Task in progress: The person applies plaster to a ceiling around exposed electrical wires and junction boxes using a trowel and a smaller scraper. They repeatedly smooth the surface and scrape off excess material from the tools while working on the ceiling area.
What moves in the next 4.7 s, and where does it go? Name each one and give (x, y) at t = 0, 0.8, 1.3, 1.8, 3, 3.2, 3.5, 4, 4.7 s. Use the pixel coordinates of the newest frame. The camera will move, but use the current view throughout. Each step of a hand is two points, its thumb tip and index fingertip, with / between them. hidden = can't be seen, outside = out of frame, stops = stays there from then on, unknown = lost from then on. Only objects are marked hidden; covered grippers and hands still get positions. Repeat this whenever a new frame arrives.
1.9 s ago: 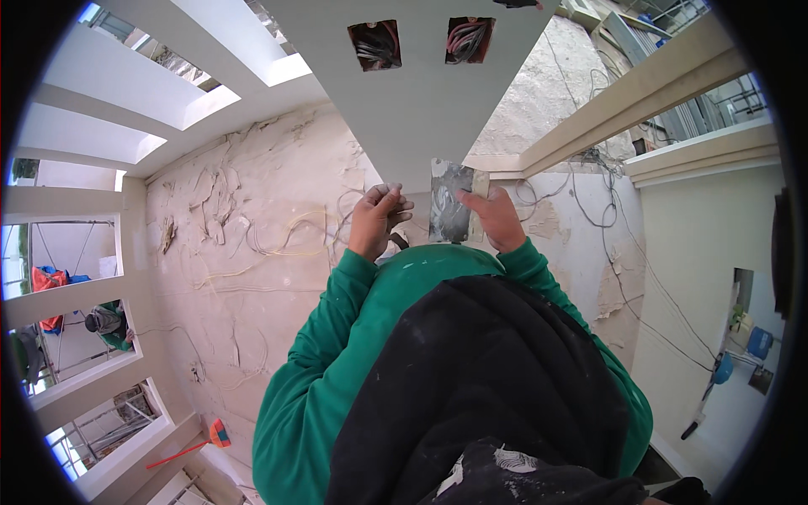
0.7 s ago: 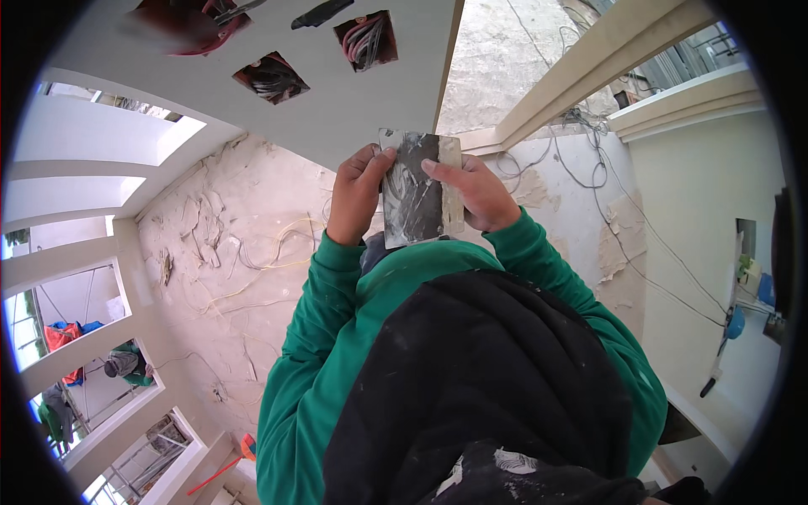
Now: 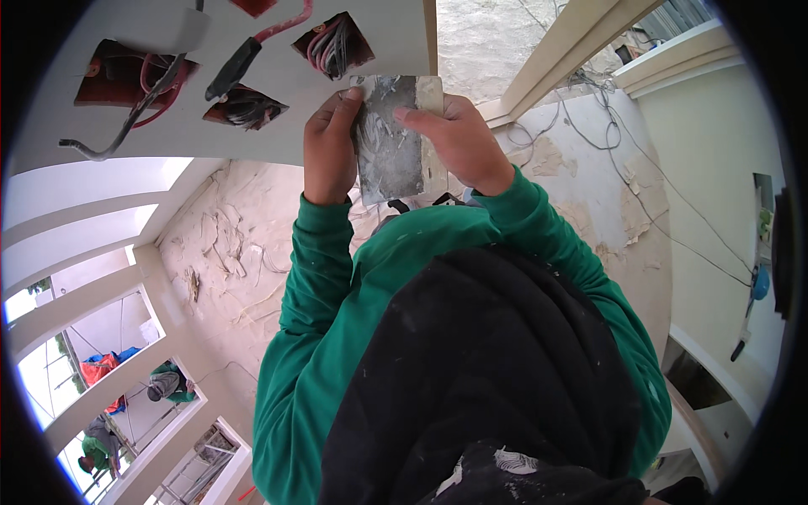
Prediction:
wide plaster-smeared metal scraper: (396, 139) (382, 138) (389, 134) (398, 130) (398, 121) stops
right hand: (401, 113)/(394, 117) (393, 106)/(397, 122) (388, 101)/(400, 111) (397, 95)/(403, 106) (402, 93)/(389, 98) (408, 95)/(389, 97) (396, 96)/(388, 99) (397, 85)/(390, 90) (404, 99)/(391, 97)

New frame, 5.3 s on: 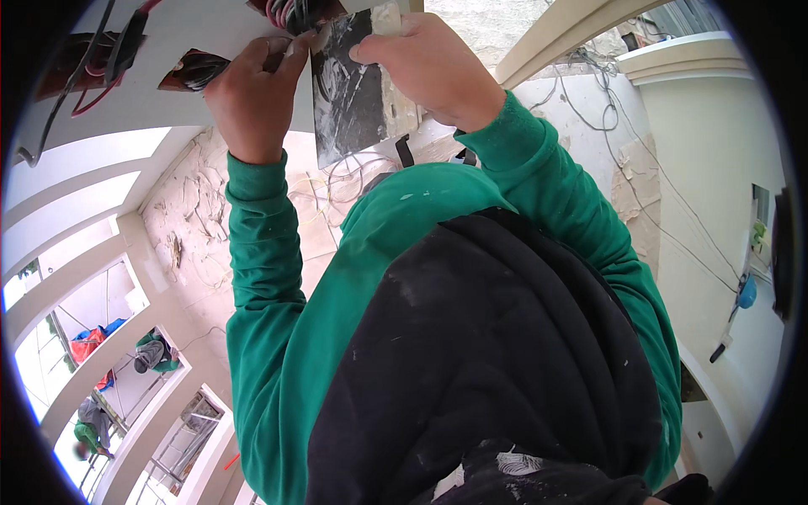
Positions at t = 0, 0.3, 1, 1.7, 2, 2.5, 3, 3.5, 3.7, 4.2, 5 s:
wide plaster-smeared metal scraper: (360, 86) (340, 90) (341, 92) (371, 87) (384, 92) (383, 87) (379, 85) (357, 92) (354, 88) (372, 91) (346, 92)
left hand: (309, 37)/(284, 48) (282, 45)/(270, 50) (295, 40)/(287, 55) (319, 47)/(343, 44) (328, 46)/(357, 42) (327, 48)/(354, 44) (325, 47)/(353, 39) (315, 44)/(354, 29) (309, 43)/(346, 30) (314, 48)/(338, 46) (301, 59)/(315, 52)
right hand: (367, 54)/(359, 63) (354, 69)/(351, 72) (350, 66)/(342, 61) (384, 69)/(368, 63) (407, 63)/(381, 53) (409, 59)/(378, 48) (400, 59)/(366, 45) (378, 63)/(377, 66) (379, 62)/(370, 57) (380, 69)/(369, 67) (349, 67)/(347, 63)

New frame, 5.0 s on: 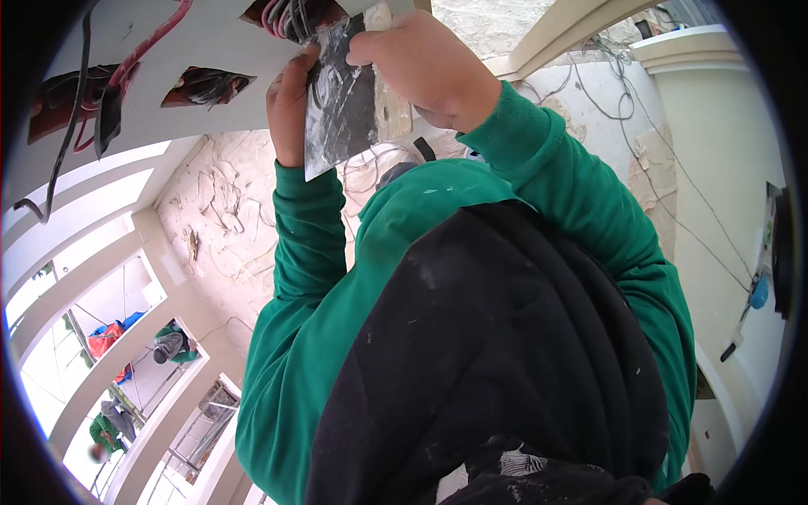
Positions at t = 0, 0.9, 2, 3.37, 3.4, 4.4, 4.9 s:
wide plaster-smeared metal scraper: (353, 92) (373, 108) (363, 106) (349, 97) (349, 96) (369, 121) (376, 100)
left hand: (306, 61)/(321, 51) (312, 64)/(331, 52) (332, 71)/(340, 53) (314, 54)/(332, 41) (314, 56)/(330, 41) (320, 63)/(347, 57) (327, 58)/(349, 45)
right hand: (355, 69)/(352, 63) (378, 69)/(367, 79) (382, 74)/(368, 68) (369, 72)/(355, 65) (369, 73)/(357, 65) (396, 110)/(375, 82) (403, 92)/(374, 66)

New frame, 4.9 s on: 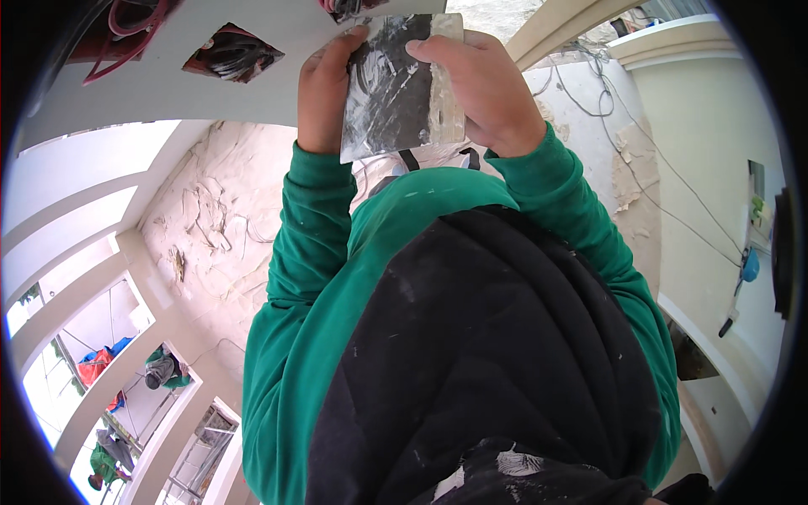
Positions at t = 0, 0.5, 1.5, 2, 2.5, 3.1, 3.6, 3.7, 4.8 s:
wide plaster-smeared metal scraper: (401, 86) (384, 91) (408, 74) (413, 76) (417, 73) (408, 76) (380, 83) (376, 82) (374, 99)
left hand: (350, 44)/(368, 34) (335, 45)/(351, 37) (349, 35)/(367, 35) (358, 34)/(375, 27) (365, 26)/(392, 25) (364, 29)/(386, 27) (347, 35)/(363, 39) (345, 43)/(364, 50) (326, 73)/(352, 76)
right hand: (432, 77)/(408, 48) (404, 50)/(390, 52) (418, 34)/(405, 43) (432, 44)/(418, 54) (431, 50)/(433, 48) (425, 61)/(419, 59) (403, 56)/(389, 57) (402, 60)/(387, 63) (393, 73)/(382, 76)

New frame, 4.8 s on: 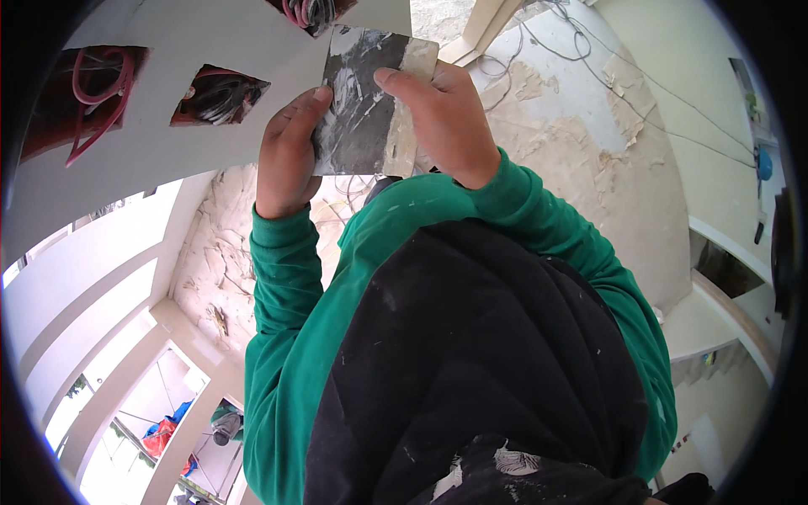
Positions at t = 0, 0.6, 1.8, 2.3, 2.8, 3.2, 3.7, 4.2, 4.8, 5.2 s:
left hand: (316, 92)/(342, 88) (326, 89)/(347, 94) (325, 78)/(349, 77) (329, 74)/(348, 83) (325, 78)/(350, 86) (325, 79)/(350, 88) (313, 93)/(329, 94) (323, 81)/(340, 86) (325, 69)/(352, 77) (332, 86)/(350, 100)
right hand: (385, 72)/(374, 79) (408, 39)/(391, 38) (386, 25)/(367, 27) (367, 19)/(355, 23) (368, 21)/(355, 24) (358, 30)/(348, 28) (359, 27)/(348, 31) (363, 25)/(353, 26) (368, 23)/(357, 18) (372, 38)/(363, 41)

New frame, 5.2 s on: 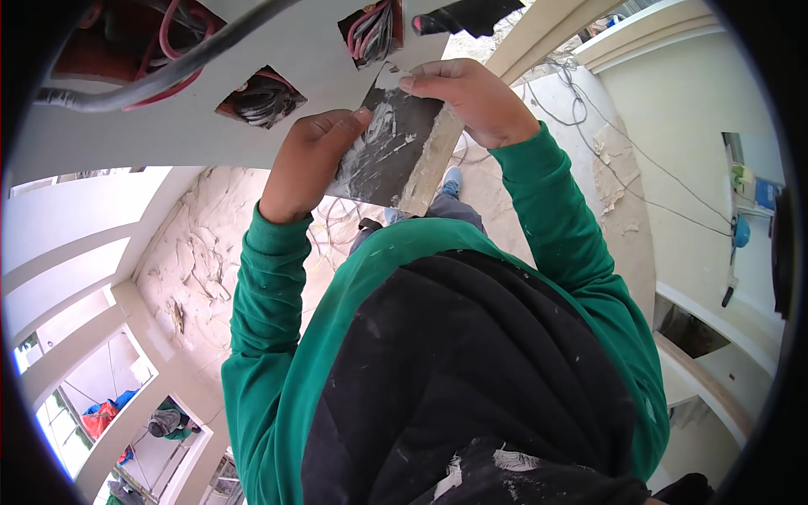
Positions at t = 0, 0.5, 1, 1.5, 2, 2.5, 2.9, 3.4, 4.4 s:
wide plaster-smeared metal scraper: (393, 141) (392, 125) (391, 135) (397, 130) (392, 127) (513, 155) (539, 159) (535, 154) (532, 150)
left hand: (360, 117)/(370, 133) (352, 95)/(371, 102) (352, 99)/(370, 112) (357, 99)/(374, 106) (358, 96)/(375, 107) (397, 125)/(388, 91) (358, 102)/(329, 56) (343, 134)/(309, 91) (333, 142)/(304, 92)
right hand: (408, 81)/(396, 81) (416, 62)/(397, 64) (412, 69)/(397, 71) (415, 65)/(400, 67) (419, 64)/(403, 66) (528, 108)/(513, 104) (548, 117)/(534, 118) (543, 113)/(528, 114) (537, 115)/(524, 117)

